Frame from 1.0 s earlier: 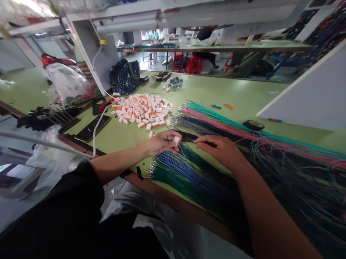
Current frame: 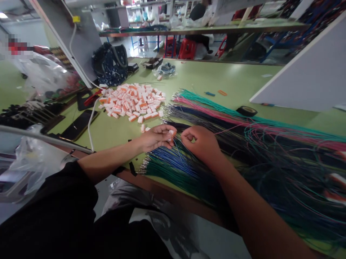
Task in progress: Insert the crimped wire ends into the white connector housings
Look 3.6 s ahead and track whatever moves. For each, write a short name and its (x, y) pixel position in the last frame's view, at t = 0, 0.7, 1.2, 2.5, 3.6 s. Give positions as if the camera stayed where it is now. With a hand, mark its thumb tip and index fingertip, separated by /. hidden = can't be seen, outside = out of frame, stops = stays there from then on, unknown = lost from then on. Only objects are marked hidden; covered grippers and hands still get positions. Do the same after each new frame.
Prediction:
right hand: (183, 136)/(183, 140) (182, 136)/(181, 142) (178, 137)/(178, 141) (221, 108)/(219, 114) (225, 111)/(220, 110)

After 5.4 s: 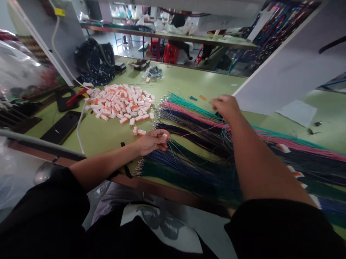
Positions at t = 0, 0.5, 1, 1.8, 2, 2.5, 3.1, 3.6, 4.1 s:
pink crimped wire: (199, 132) (204, 133) (210, 134) (206, 134) (207, 135) (205, 136) (208, 136) (211, 136) (213, 141)
teal crimped wire: (224, 123) (214, 128) (207, 130) (204, 131) (205, 132) (203, 133) (206, 133) (208, 134) (211, 136)
left hand: (169, 138)/(167, 135) (168, 138)/(167, 134) (168, 138)/(167, 133) (167, 139)/(167, 135) (167, 139)/(168, 135) (168, 139)/(168, 136) (168, 140)/(169, 135) (171, 141)/(168, 137) (176, 136)/(171, 131)
right hand: (212, 101)/(211, 105) (176, 130)/(170, 131) (175, 135)/(173, 137) (171, 136)/(169, 140) (170, 137)/(169, 139) (170, 138)/(168, 141) (171, 137)/(170, 141) (171, 137)/(169, 140) (174, 135)/(170, 134)

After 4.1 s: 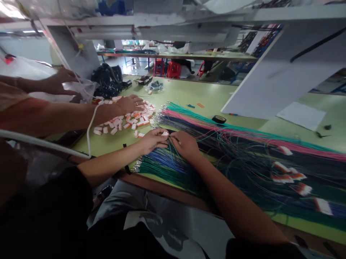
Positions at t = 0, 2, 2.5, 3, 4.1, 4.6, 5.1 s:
white connector housing: (165, 134) (172, 130) (173, 129) (174, 130) (172, 130) (179, 139) (180, 142)
pink crimped wire: (204, 141) (198, 139) (197, 139) (196, 140) (197, 138) hidden hidden
teal crimped wire: (203, 137) (196, 138) (196, 138) (195, 138) (195, 135) hidden hidden
small blue pin tool: (191, 106) (191, 106) (191, 106) (191, 106) hidden (202, 127) (196, 138)
left hand: (171, 137)/(167, 133) (171, 131)/(176, 130) (172, 129)/(176, 129) (173, 129)/(176, 130) (178, 133)/(175, 131) (180, 143)/(184, 140) (182, 144)/(184, 143)
right hand: (170, 137)/(168, 137) (218, 122)/(215, 122) unknown

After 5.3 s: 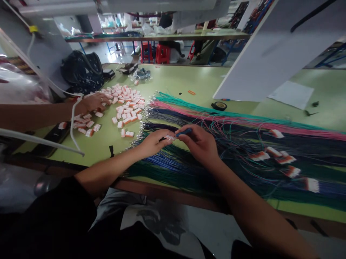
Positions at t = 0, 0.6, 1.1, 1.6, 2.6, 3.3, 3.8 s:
small blue pin tool: (184, 132) (184, 134) (183, 136) (182, 137) (183, 140) (185, 139) (186, 132)
left hand: (172, 139)/(175, 138) (172, 141)/(175, 141) (172, 142)/(175, 142) stops
right hand: (179, 134)/(178, 132) (179, 136)/(176, 135) (178, 138)/(174, 137) (177, 139)/(172, 140) (177, 142)/(174, 142) (178, 141)/(176, 142) (177, 137)/(177, 135)

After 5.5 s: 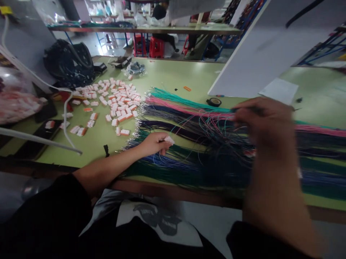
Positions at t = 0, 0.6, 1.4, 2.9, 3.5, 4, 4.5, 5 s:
white connector housing: (169, 140) (169, 139) (168, 139) (169, 143) (170, 139) (161, 127) stops
small blue pin tool: hidden (188, 137) (185, 139) (182, 144) (185, 136) (183, 129) hidden hidden
left hand: (173, 145)/(168, 146) (176, 144)/(172, 141) (174, 145)/(171, 142) (175, 148)/(171, 147) (174, 145)/(170, 145) (164, 126)/(163, 128) (164, 126)/(164, 126) (165, 124)/(161, 130)

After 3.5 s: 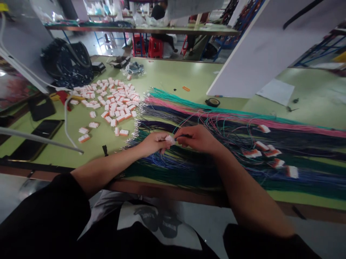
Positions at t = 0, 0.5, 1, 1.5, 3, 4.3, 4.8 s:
white connector housing: (170, 139) (161, 126) (159, 127) (158, 127) (157, 125) (156, 134) hidden
small blue pin tool: (185, 136) (183, 129) hidden hidden (172, 128) (177, 136) (175, 140)
left hand: (174, 145)/(169, 145) (164, 126)/(163, 127) (164, 126)/(163, 125) (164, 123)/(160, 129) (162, 123)/(159, 124) (162, 131)/(168, 134) (162, 132)/(168, 135)
right hand: (184, 134)/(182, 137) (176, 127)/(170, 128) (164, 135)/(164, 136) (165, 137)/(166, 137) (166, 125)/(166, 123) (170, 135)/(169, 140) (170, 135)/(170, 143)

